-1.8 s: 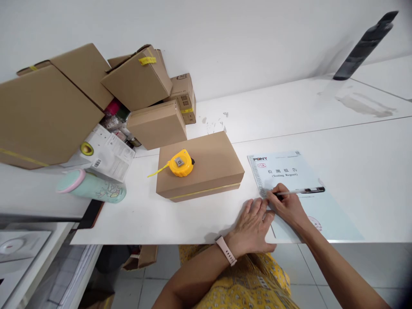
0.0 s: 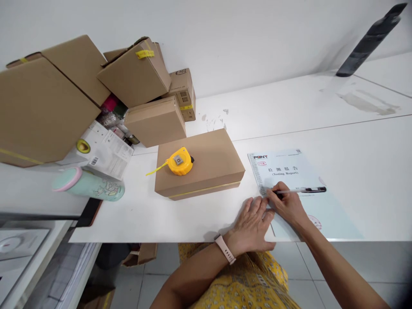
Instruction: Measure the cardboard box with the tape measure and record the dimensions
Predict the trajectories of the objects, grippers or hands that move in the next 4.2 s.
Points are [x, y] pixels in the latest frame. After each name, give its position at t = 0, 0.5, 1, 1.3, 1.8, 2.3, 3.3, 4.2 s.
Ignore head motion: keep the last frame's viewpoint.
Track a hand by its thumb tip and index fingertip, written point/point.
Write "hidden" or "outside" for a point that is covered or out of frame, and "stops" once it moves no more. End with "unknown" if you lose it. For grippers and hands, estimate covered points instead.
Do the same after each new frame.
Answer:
yellow tape measure: [180, 161] [180, 161] [180, 161] [180, 161] [180, 161] [180, 161] [193, 169] [146, 167]
black and clear pen: [296, 191] [296, 190] [297, 190] [298, 190] [297, 190] [305, 191] [246, 199] [246, 199]
left hand: [278, 245]/[272, 212] [278, 245]/[272, 212] [277, 244]/[272, 211] [277, 244]/[272, 211] [277, 244]/[272, 211] [277, 244]/[273, 211] [196, 174]/[190, 165] [132, 159]/[138, 166]
right hand: [265, 189]/[275, 197] [266, 190]/[275, 197] [267, 191]/[276, 197] [268, 191]/[276, 197] [268, 190]/[277, 196] [272, 187]/[278, 193] [283, 183]/[279, 176] [233, 137]/[239, 152]

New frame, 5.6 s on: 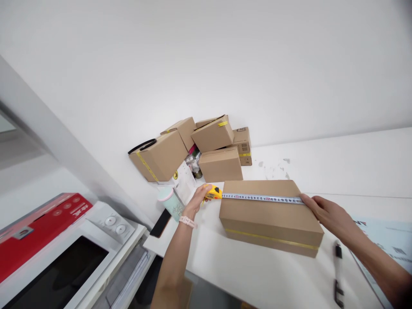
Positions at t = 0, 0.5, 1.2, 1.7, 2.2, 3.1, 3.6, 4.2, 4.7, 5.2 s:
yellow tape measure: [214, 193] [257, 241] [266, 220] [279, 279] [273, 274] [203, 220] [260, 276] [294, 308] outside [297, 308]
flat cardboard box with yellow tape strip: [269, 215] [269, 215] [269, 215] [269, 215] [269, 215] [275, 226] [272, 206] [270, 205] stops
left hand: [214, 185]/[216, 187] [260, 237]/[264, 228] [263, 199]/[273, 210] [278, 263]/[286, 264] [268, 260]/[279, 258] [201, 217]/[206, 207] [265, 283]/[255, 239] [300, 308]/[288, 269] outside/[292, 275] outside/[294, 273]
right hand: [301, 194]/[313, 213] [273, 180]/[284, 191] [262, 177]/[265, 182] [263, 178]/[266, 183] [264, 173]/[269, 179] [315, 207]/[311, 203] [293, 172]/[298, 187] [295, 175]/[284, 176] [296, 181]/[273, 175] [295, 181]/[273, 176]

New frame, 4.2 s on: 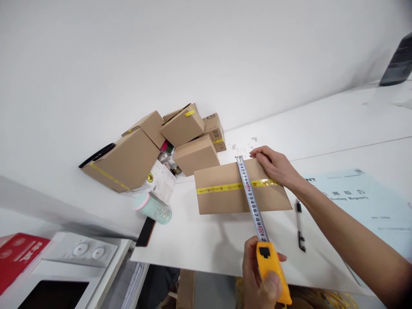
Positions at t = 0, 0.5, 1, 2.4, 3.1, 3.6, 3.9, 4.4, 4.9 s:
yellow tape measure: [272, 270] [274, 273] [274, 268] [271, 295] [223, 208] [218, 195] stops
black and clear pen: [300, 225] [300, 225] [300, 225] [300, 225] [300, 222] [325, 219] [392, 219] [357, 229] [351, 232]
light blue testing report booklet: [360, 215] [360, 215] [360, 215] [360, 215] [360, 215] [360, 215] [374, 220] [347, 220] [340, 221]
left hand: [272, 275]/[262, 240] [276, 278]/[266, 244] [278, 278]/[268, 241] outside/[262, 262] [232, 216]/[215, 191] [227, 197]/[218, 180] outside/[375, 263] [360, 307]/[334, 248] [344, 299]/[317, 244]
right hand: [257, 154]/[250, 156] [259, 159]/[240, 157] [259, 159]/[241, 159] [313, 168]/[290, 154] [290, 218]/[300, 224] [324, 213]/[311, 211] [363, 212]/[370, 212] [325, 212]/[322, 217] [305, 217]/[310, 224]

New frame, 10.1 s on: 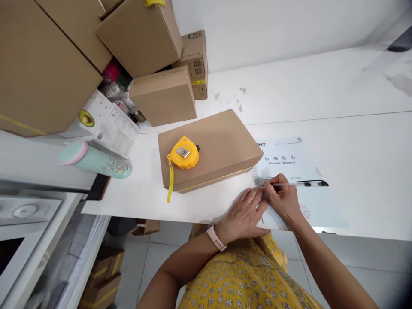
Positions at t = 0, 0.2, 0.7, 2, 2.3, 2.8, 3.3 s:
yellow tape measure: [185, 153] [185, 153] [185, 153] [189, 158] [222, 189] [170, 170] [152, 169]
black and clear pen: [294, 184] [294, 184] [294, 184] [271, 193] stops
left hand: [274, 234]/[267, 199] [273, 233]/[267, 200] [273, 234]/[267, 199] [201, 165]/[182, 148] [228, 199]/[220, 174] [160, 174]/[156, 158] [138, 167]/[142, 159]
right hand: [263, 181]/[269, 187] [264, 180]/[270, 186] [265, 181]/[270, 186] [280, 176]/[279, 167] [274, 172]/[245, 192] [281, 124]/[281, 146] [247, 126]/[256, 141]

